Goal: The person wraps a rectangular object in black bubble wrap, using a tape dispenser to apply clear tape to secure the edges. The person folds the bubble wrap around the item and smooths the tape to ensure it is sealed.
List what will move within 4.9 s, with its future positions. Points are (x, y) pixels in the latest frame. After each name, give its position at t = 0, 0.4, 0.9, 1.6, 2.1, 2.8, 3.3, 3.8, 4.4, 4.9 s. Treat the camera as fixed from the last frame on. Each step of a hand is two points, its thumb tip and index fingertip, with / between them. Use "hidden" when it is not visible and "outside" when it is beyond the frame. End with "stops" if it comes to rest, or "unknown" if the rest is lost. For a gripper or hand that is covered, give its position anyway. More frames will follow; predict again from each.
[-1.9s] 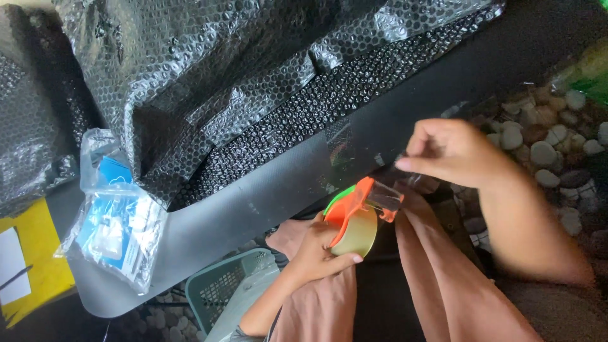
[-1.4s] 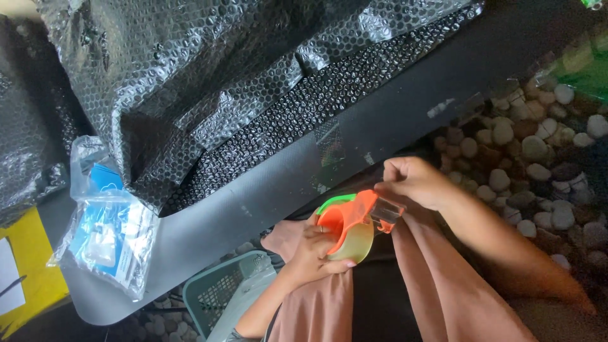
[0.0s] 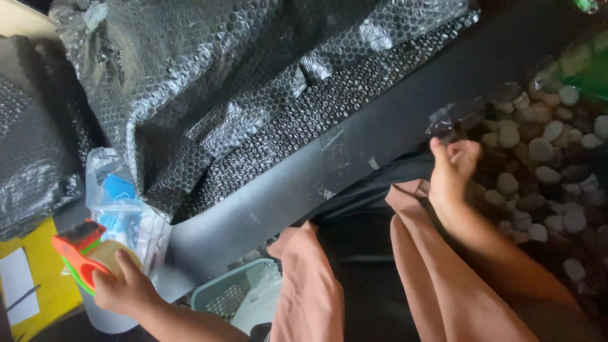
large black bubble-wrapped package with green strap: (247, 76) (247, 76) (237, 32) outside outside outside (255, 10) (258, 6) (208, 37) (181, 99)
left hand: (115, 253)/(115, 277) (110, 233)/(74, 255) (255, 117)/(240, 92) (175, 111)/(164, 92) (201, 102)/(159, 52) (121, 104)/(102, 117) (202, 153)/(183, 160) (82, 50)/(72, 50) (125, 134)/(135, 155) (316, 190)/(322, 181)
right hand: (437, 144)/(455, 149) (386, 124)/(395, 113) (267, 89)/(258, 71) (319, 139)/(299, 124) (272, 88)/(276, 88) (305, 127)/(306, 127) (314, 49)/outside (296, 80)/(296, 17) (272, 81)/(274, 10) (287, 1)/outside

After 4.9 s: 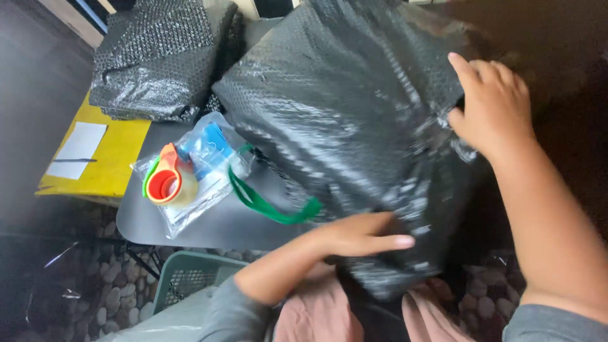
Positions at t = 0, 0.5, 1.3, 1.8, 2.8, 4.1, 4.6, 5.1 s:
large black bubble-wrapped package with green strap: (361, 123) (395, 115) (400, 118) (401, 128) (421, 125) (406, 124) (411, 122) (411, 119)
left hand: (411, 242)/(399, 239) (337, 152)/(346, 137) (277, 179)/(265, 155) (245, 202)/(238, 195) (373, 162)/(376, 164) (383, 201)/(389, 197) (379, 204)/(382, 194) (390, 197)/(394, 181)
right hand: (457, 109)/(454, 55) (476, 195)/(501, 159) (527, 175)/(575, 120) (441, 251)/(442, 223) (438, 149)/(442, 139) (511, 190)/(497, 188) (429, 190)/(416, 183) (398, 222)/(406, 181)

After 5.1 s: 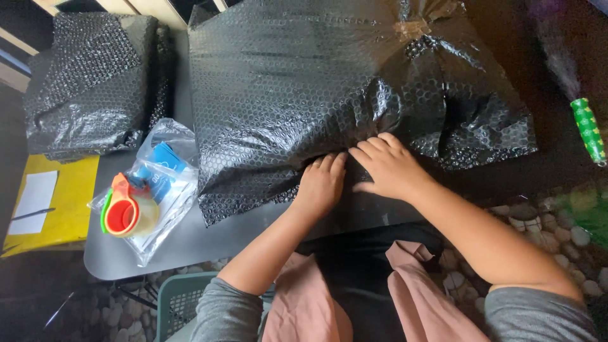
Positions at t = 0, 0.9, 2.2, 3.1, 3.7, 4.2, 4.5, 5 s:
large black bubble-wrapped package with green strap: (342, 90) (343, 90) (339, 85) (341, 83) (341, 77) (333, 88) (328, 90) (332, 82)
left hand: (343, 171)/(343, 154) (310, 145)/(319, 136) (325, 144)/(316, 123) (216, 200)/(189, 167) (221, 193)/(207, 166) (344, 172)/(343, 166) (415, 190)/(423, 162) (437, 191)/(420, 147)
right hand: (356, 193)/(354, 151) (351, 189)/(351, 170) (347, 156)/(361, 156) (314, 182)/(323, 178) (256, 191)/(255, 183) (380, 167)/(388, 155) (401, 140)/(415, 111) (419, 71)/(422, 67)

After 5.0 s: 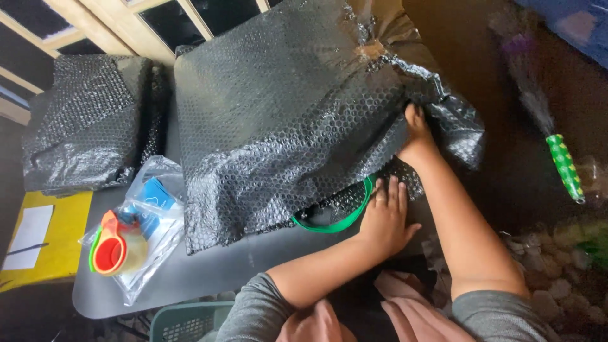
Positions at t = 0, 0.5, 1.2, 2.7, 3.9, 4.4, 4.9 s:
large black bubble-wrapped package with green strap: (313, 123) (313, 124) (315, 131) (320, 121) (310, 103) (309, 97) (301, 95)
left hand: (419, 228)/(401, 185) (415, 230)/(403, 187) (299, 226)/(300, 191) (298, 193)/(299, 184) (284, 148)/(291, 141) (287, 139)/(286, 135) (310, 156)/(310, 145)
right hand: (395, 114)/(399, 107) (407, 122)/(392, 115) (390, 199)/(376, 183) (388, 159)/(379, 161) (337, 140)/(333, 140) (308, 149)/(304, 154) (320, 154)/(306, 124)

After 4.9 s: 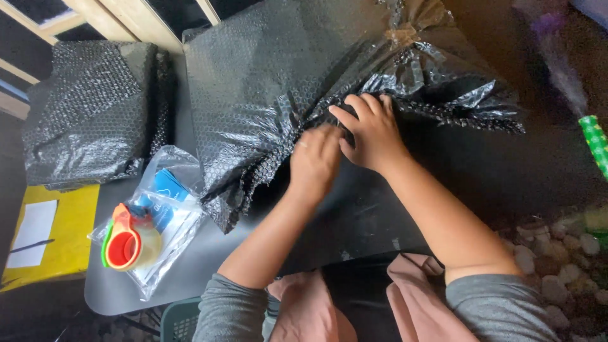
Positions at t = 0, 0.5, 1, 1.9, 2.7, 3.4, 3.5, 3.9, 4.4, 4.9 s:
large black bubble-wrapped package with green strap: (328, 76) (326, 86) (329, 88) (322, 87) (318, 82) (314, 77) (318, 81) (314, 103) (310, 109) (312, 107)
strip of clear tape: hidden hidden hidden (395, 159) (312, 114) hidden hidden hidden hidden hidden
left hand: (338, 141)/(339, 129) (343, 145)/(331, 122) (335, 146)/(329, 126) (321, 148)/(321, 132) (318, 146)/(318, 136) (200, 182)/(202, 176) (203, 182)/(206, 177) (232, 220)/(240, 216) (268, 243)/(249, 252) (306, 235)/(292, 209)
right hand: (345, 139)/(332, 108) (389, 154)/(393, 116) outside (399, 156)/(410, 153) (320, 117)/(318, 105) (261, 195)/(232, 184) (252, 175)/(241, 176) (307, 222)/(304, 223) (318, 228)/(293, 225) (330, 221)/(321, 224)

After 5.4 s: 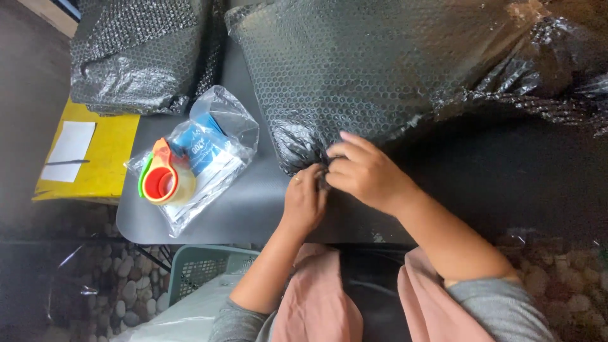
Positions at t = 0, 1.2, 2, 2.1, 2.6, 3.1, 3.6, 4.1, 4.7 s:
large black bubble-wrapped package with green strap: (385, 66) (386, 79) (396, 70) (392, 67) (375, 55) (381, 55) (395, 62) (395, 70) (382, 88)
strip of clear tape: hidden hidden (567, 170) (427, 164) (280, 123) (280, 124) hidden hidden hidden
left hand: (325, 183)/(322, 165) (269, 136)/(265, 136) (279, 135)/(270, 134) (279, 134)/(269, 133) (277, 132)/(269, 130) (278, 132)/(270, 130) (334, 162)/(312, 134) (282, 146)/(278, 112) (463, 222)/(489, 203)
right hand: (327, 169)/(331, 175) outside (527, 164)/(555, 158) (439, 159)/(453, 155) (291, 128)/(289, 119) (288, 129)/(278, 108) (447, 144)/(487, 98) (515, 217)/(513, 211) (516, 228)/(520, 211)

